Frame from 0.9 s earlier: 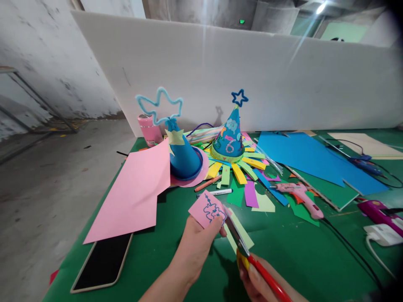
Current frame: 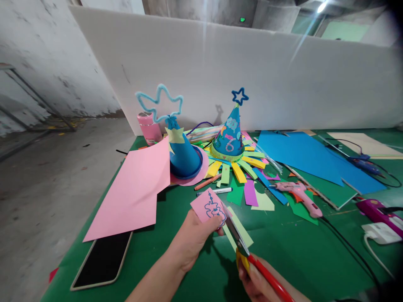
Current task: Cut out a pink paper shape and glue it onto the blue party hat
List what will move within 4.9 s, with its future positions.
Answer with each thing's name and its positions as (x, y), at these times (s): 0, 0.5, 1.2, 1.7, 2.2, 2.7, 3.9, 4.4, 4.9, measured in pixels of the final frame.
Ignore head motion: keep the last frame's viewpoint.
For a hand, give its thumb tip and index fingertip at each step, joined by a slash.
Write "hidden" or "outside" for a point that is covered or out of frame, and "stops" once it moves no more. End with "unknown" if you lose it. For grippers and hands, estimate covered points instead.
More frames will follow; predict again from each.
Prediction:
left hand: (224, 216)/(225, 216) (225, 221)/(225, 219) (227, 215)/(229, 223) (227, 216)/(229, 225) (227, 216)/(228, 222) (227, 217)/(229, 222) (226, 214)/(226, 220) (224, 211)/(225, 217) (226, 212)/(227, 216)
right hand: (250, 269)/(243, 284) (256, 274)/(253, 286) (257, 273)/(244, 284) (250, 273)/(242, 286) (248, 273)/(241, 284) (254, 273)/(248, 285) (253, 270)/(250, 283) (250, 265)/(243, 279) (242, 260)/(237, 279)

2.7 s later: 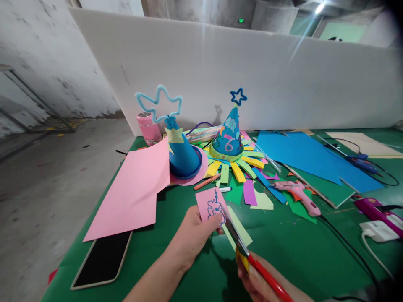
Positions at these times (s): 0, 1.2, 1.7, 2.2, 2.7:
right hand: (252, 270)/(247, 283) (251, 267)/(249, 280) (248, 263)/(242, 277) (241, 258)/(236, 277) (250, 268)/(244, 284)

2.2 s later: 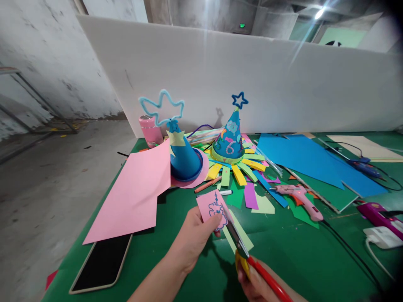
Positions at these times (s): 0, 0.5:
right hand: (242, 264)/(238, 283) (252, 274)/(245, 290)

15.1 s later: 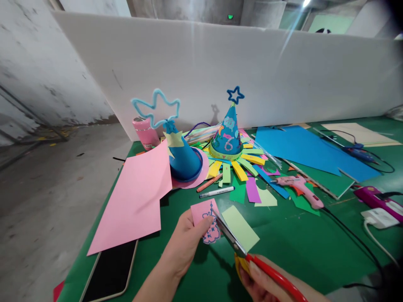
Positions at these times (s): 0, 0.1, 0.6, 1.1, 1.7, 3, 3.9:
left hand: (216, 216)/(220, 210) (216, 217)/(221, 213) (215, 216)/(218, 212) (213, 214)/(217, 217) (214, 216)/(214, 221) (214, 221)/(216, 218) (214, 221)/(217, 215)
right hand: (252, 264)/(244, 283) (253, 266)/(245, 283) (251, 265)/(246, 279) (252, 265)/(249, 283) (248, 267)/(246, 275) (248, 269)/(245, 275) unknown

